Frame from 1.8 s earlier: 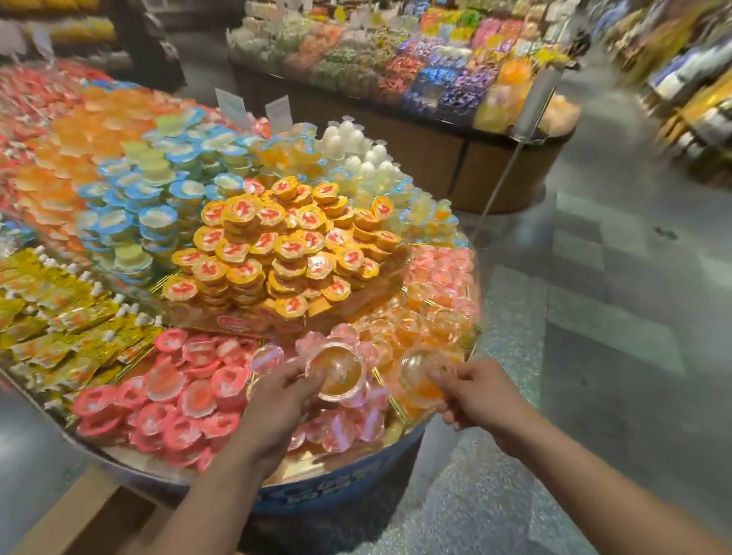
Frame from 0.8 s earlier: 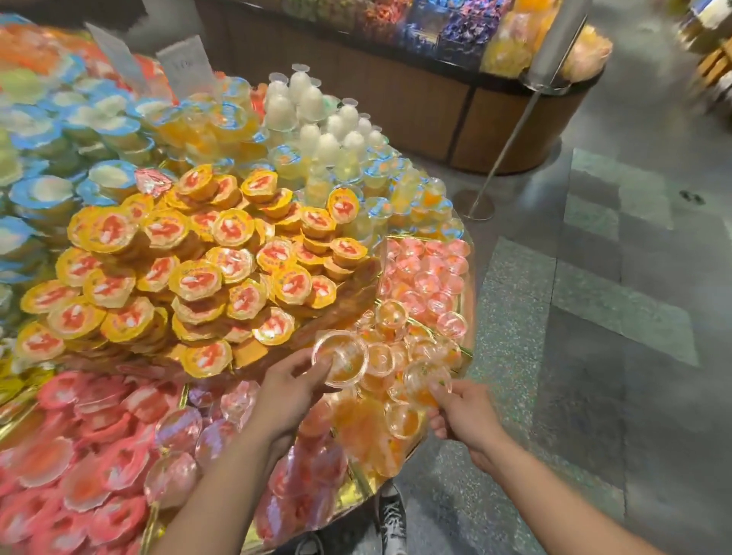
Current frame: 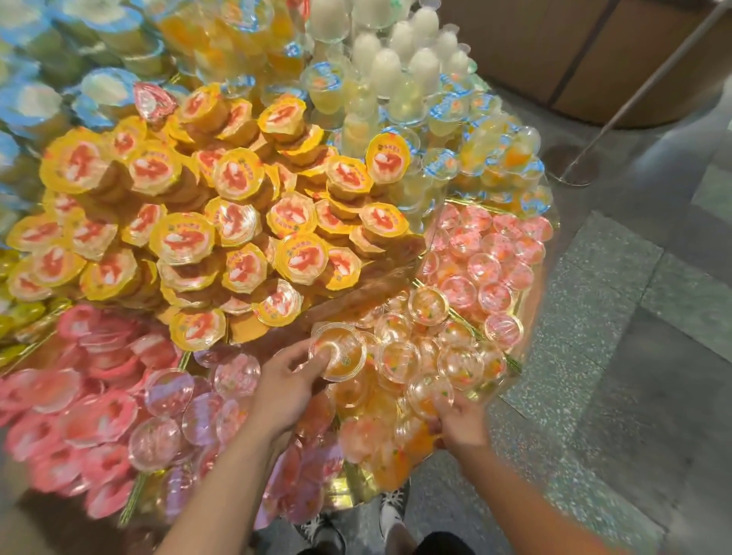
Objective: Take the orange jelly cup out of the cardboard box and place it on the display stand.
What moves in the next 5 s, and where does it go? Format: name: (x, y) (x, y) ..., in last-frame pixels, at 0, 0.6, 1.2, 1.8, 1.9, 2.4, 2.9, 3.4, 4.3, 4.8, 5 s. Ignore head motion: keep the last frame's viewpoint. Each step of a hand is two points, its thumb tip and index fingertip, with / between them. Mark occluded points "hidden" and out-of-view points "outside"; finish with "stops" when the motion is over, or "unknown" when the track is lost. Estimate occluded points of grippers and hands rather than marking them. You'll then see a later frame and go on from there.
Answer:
orange jelly cup: (339, 352) (364, 328) (365, 332) (360, 329) (358, 328) (362, 330) (362, 330) (362, 330) hidden hidden hidden
orange jelly cup: (431, 397) (428, 396) (428, 396) (428, 395) (428, 393) (398, 393) hidden hidden hidden hidden hidden
left hand: (335, 342)/(331, 336) (357, 325)/(350, 325) (356, 329)/(354, 327) (357, 322)/(338, 310) (357, 323)/(339, 310) (329, 367)/(303, 323) outside/(2, 508) outside outside outside (50, 530)/(58, 492)
right hand: (431, 393)/(441, 389) (433, 393)/(428, 402) (440, 383)/(431, 396) (429, 396)/(437, 402) (426, 392)/(443, 396) (385, 405)/(406, 335) outside/(128, 474) outside outside outside/(38, 510) (76, 539)/(85, 499)

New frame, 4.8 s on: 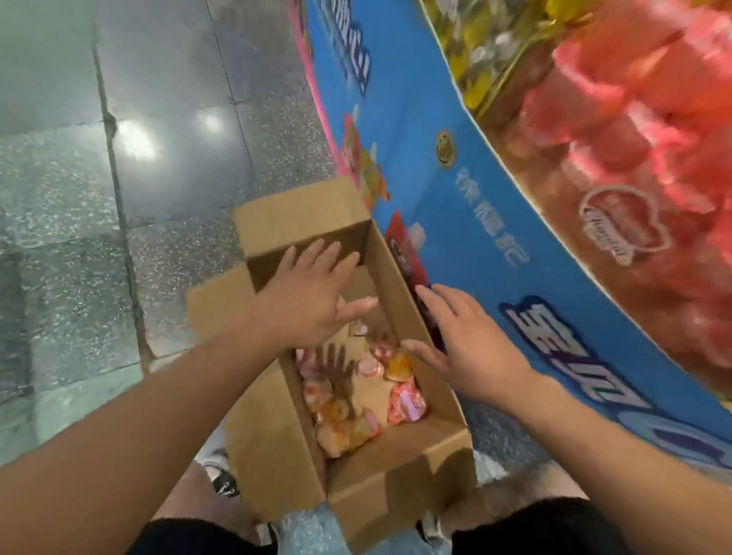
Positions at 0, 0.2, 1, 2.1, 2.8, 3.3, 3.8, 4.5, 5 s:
orange jelly cup: (334, 411) (334, 411) (334, 411) (342, 392) (351, 339) (344, 338) (339, 329) (321, 311) (320, 312)
left hand: (373, 301)/(356, 249) (372, 318)/(357, 277) (350, 323)/(350, 293) (344, 320)/(339, 288) (334, 340)/(344, 319) (344, 355)/(363, 319) (343, 346)/(355, 310) (331, 321)/(329, 293) (330, 322)/(327, 297)
right hand: (403, 343)/(419, 284) (382, 350)/(393, 306) (342, 381)/(352, 351) (348, 388)/(358, 384) (371, 333)/(360, 330) (361, 329)/(350, 329) (360, 315)/(354, 321) (352, 350)/(344, 376) (346, 364)/(344, 370)

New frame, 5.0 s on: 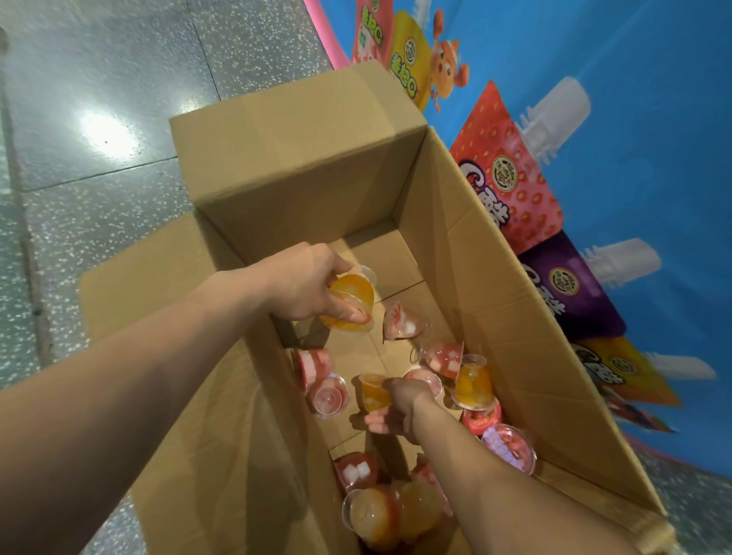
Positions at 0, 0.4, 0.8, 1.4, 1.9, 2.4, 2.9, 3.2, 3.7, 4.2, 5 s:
orange jelly cup: (349, 299) (341, 298) (415, 271) hidden hidden hidden hidden hidden hidden hidden hidden
orange jelly cup: (373, 392) (392, 358) (531, 318) hidden hidden hidden hidden hidden hidden hidden hidden
left hand: (369, 317)/(354, 273) (363, 314)/(349, 263) (475, 265)/(408, 251) unknown
right hand: (388, 387)/(387, 398) (402, 364)/(399, 362) (535, 330)/(510, 326) unknown

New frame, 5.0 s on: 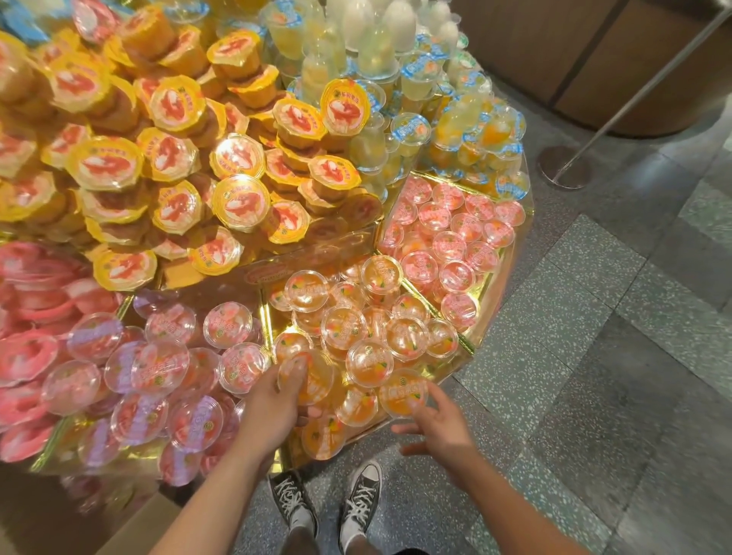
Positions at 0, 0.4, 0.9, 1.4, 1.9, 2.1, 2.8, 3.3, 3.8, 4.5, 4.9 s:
orange jelly cup: (307, 377) (303, 360) (303, 341) (296, 341) stops
orange jelly cup: (404, 394) (399, 401) (399, 400) (400, 399) (402, 402) (406, 404) (379, 366) (358, 323) (356, 311) (344, 320) (345, 319)
left hand: (305, 359)/(305, 356) (300, 345)/(292, 352) (294, 328)/(276, 345) (285, 327)/(272, 350) (295, 331)/(307, 364) (292, 331)/(310, 367) (319, 322)/(322, 349) (333, 317)/(334, 307) (282, 311)/(284, 290) (257, 346)/(259, 331) (257, 348)/(258, 333)
right hand: (405, 403)/(418, 374) (405, 405)/(414, 383) (405, 403)/(409, 388) (408, 398)/(407, 387) (413, 405)/(410, 391) (415, 406)/(414, 391) (397, 365)/(390, 353) (395, 301)/(369, 323) (362, 303)/(373, 296) (331, 332)/(363, 293) (333, 328)/(364, 291)

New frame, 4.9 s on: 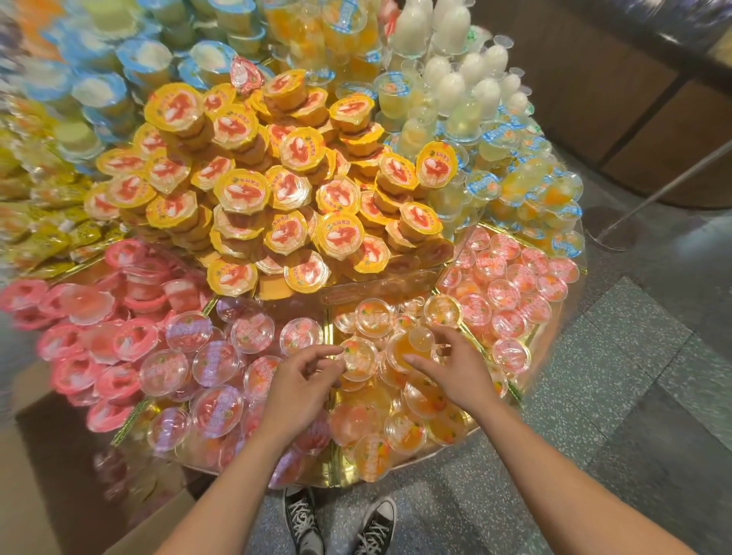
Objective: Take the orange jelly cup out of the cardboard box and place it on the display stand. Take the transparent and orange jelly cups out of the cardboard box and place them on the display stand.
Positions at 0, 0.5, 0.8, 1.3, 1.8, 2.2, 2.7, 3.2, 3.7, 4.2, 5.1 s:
transparent jelly cup with pink lid: hidden hidden hidden hidden hidden hidden hidden (83, 469) (114, 461) (139, 455) (132, 442)
left hand: (342, 364)/(343, 350) (327, 402)/(304, 328) (239, 468)/(212, 371) outside outside outside outside (85, 462)/(90, 435) (135, 449)/(136, 425) (140, 455)/(133, 449) (129, 452)/(134, 429)
right hand: (405, 356)/(431, 325) (387, 391)/(405, 311) (296, 467)/(324, 348) outside/(65, 484) outside outside outside (90, 469)/(108, 436) (123, 464)/(134, 430) (132, 462)/(143, 430) (143, 443)/(153, 437)

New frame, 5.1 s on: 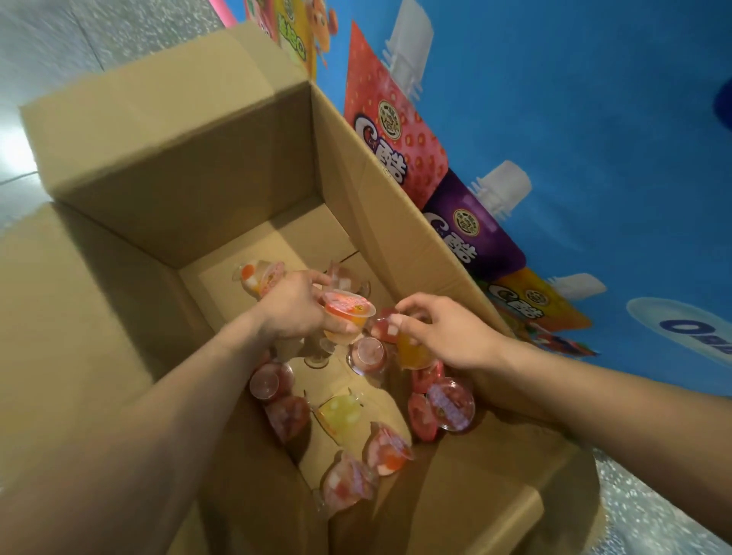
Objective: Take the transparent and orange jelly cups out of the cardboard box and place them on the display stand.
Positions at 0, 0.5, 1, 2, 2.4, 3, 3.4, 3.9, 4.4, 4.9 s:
transparent jelly cup with pink lid: (344, 314) (330, 305) (331, 298) (328, 302) (316, 293) (326, 169) hidden hidden hidden hidden
orange jelly cup: (413, 348) (414, 342) (409, 343) (409, 342) (404, 341) (491, 247) hidden hidden hidden hidden
left hand: (354, 334)/(335, 289) (336, 341)/(318, 302) (336, 336)/(323, 295) (332, 336)/(322, 293) (320, 328)/(308, 285) (322, 298)/(323, 160) unknown
right hand: (391, 317)/(393, 308) (411, 358)/(418, 351) (406, 349)/(417, 338) (406, 350)/(420, 331) (395, 360)/(408, 329) (521, 277)/(566, 150) unknown

